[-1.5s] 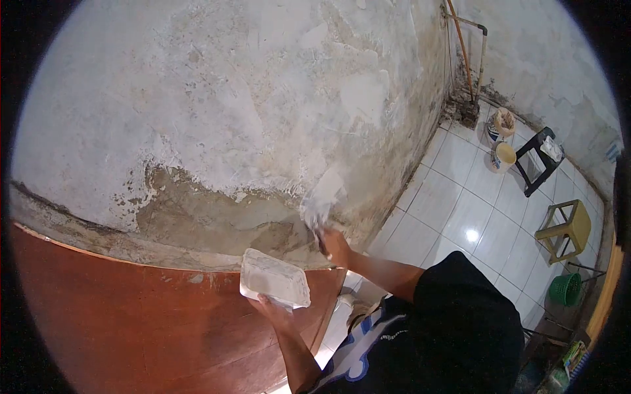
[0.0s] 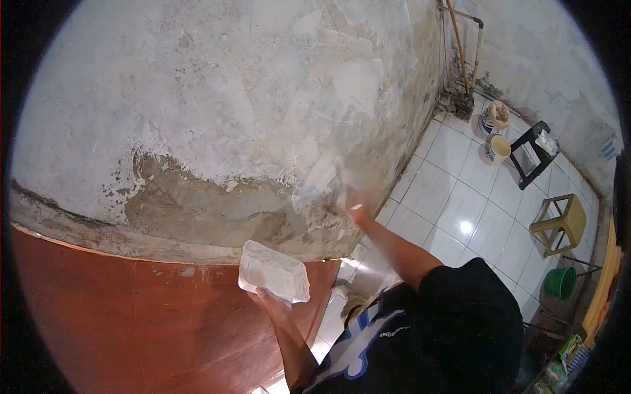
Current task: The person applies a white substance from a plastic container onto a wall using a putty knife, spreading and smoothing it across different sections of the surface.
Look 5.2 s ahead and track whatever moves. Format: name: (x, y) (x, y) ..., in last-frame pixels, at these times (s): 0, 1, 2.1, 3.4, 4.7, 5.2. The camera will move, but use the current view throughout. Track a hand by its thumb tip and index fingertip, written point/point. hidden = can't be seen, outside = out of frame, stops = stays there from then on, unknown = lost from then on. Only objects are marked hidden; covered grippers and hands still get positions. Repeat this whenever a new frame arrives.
white rectangular plastic container: (274, 273) (264, 282) (264, 287) hidden (272, 282) (294, 277)
wide putty knife: (349, 182) (341, 189) (313, 200) (315, 231) (328, 202) (331, 238)
left hand: (257, 291)/(246, 271) (246, 298)/(238, 280) (243, 306)/(242, 284) unknown
right hand: (343, 197)/(346, 195) (345, 189)/(343, 186) (324, 219)/(323, 213) (334, 244)/(332, 241) (336, 213)/(338, 210) (340, 236)/(338, 235)

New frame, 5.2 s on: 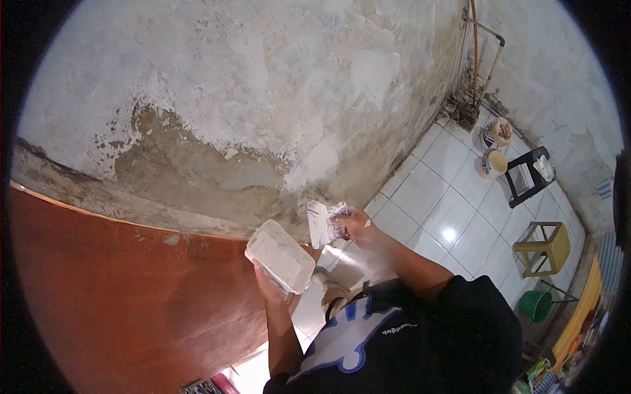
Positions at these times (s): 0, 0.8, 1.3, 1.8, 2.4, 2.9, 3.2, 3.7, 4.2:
white rectangular plastic container: (280, 257) (305, 284) (325, 307) (333, 335) (351, 308) (387, 266) (373, 255) (338, 249) (309, 253)
wide putty knife: (323, 223) (366, 265) (367, 310) (377, 337) (406, 313) (433, 246) (438, 230) (400, 211) (331, 185)
left hand: (251, 262)/(262, 244) (273, 282)/(294, 263) (295, 308)/(312, 287) (299, 334)/(320, 313) (331, 317)/(331, 294) (366, 266)/(371, 246) (345, 257)/(355, 237) (315, 247)/(324, 230) (290, 243)/(305, 238)
right hand: (332, 222)/(330, 220) (382, 267)/(377, 262) (379, 325)/(375, 312) (380, 346)/(375, 333) (420, 325)/(420, 314) (447, 254)/(443, 249) (451, 237)/(444, 231) (407, 215)/(406, 216) (333, 201)/(333, 194)

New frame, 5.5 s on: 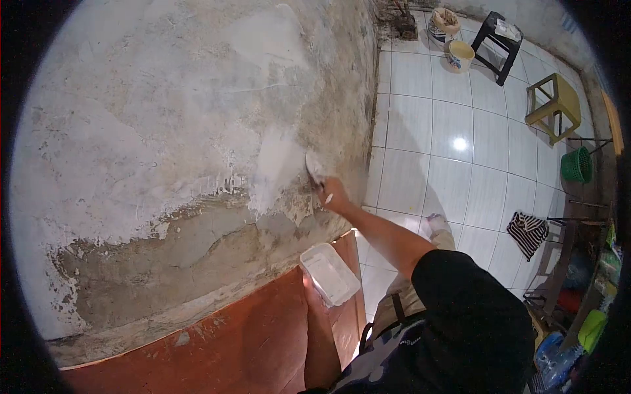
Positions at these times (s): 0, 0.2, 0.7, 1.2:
white rectangular plastic container: (330, 274) (329, 273) (359, 225) (483, 122)
wide putty knife: (314, 168) (325, 199) (448, 192) (547, 149)
left hand: (304, 276)/(318, 259) (303, 278)/(317, 259) (318, 229)/(344, 205) (464, 105)/(473, 104)
right hand: (322, 188)/(326, 186) (338, 211)/(339, 207) (460, 202)/(458, 194) (559, 161)/(553, 154)

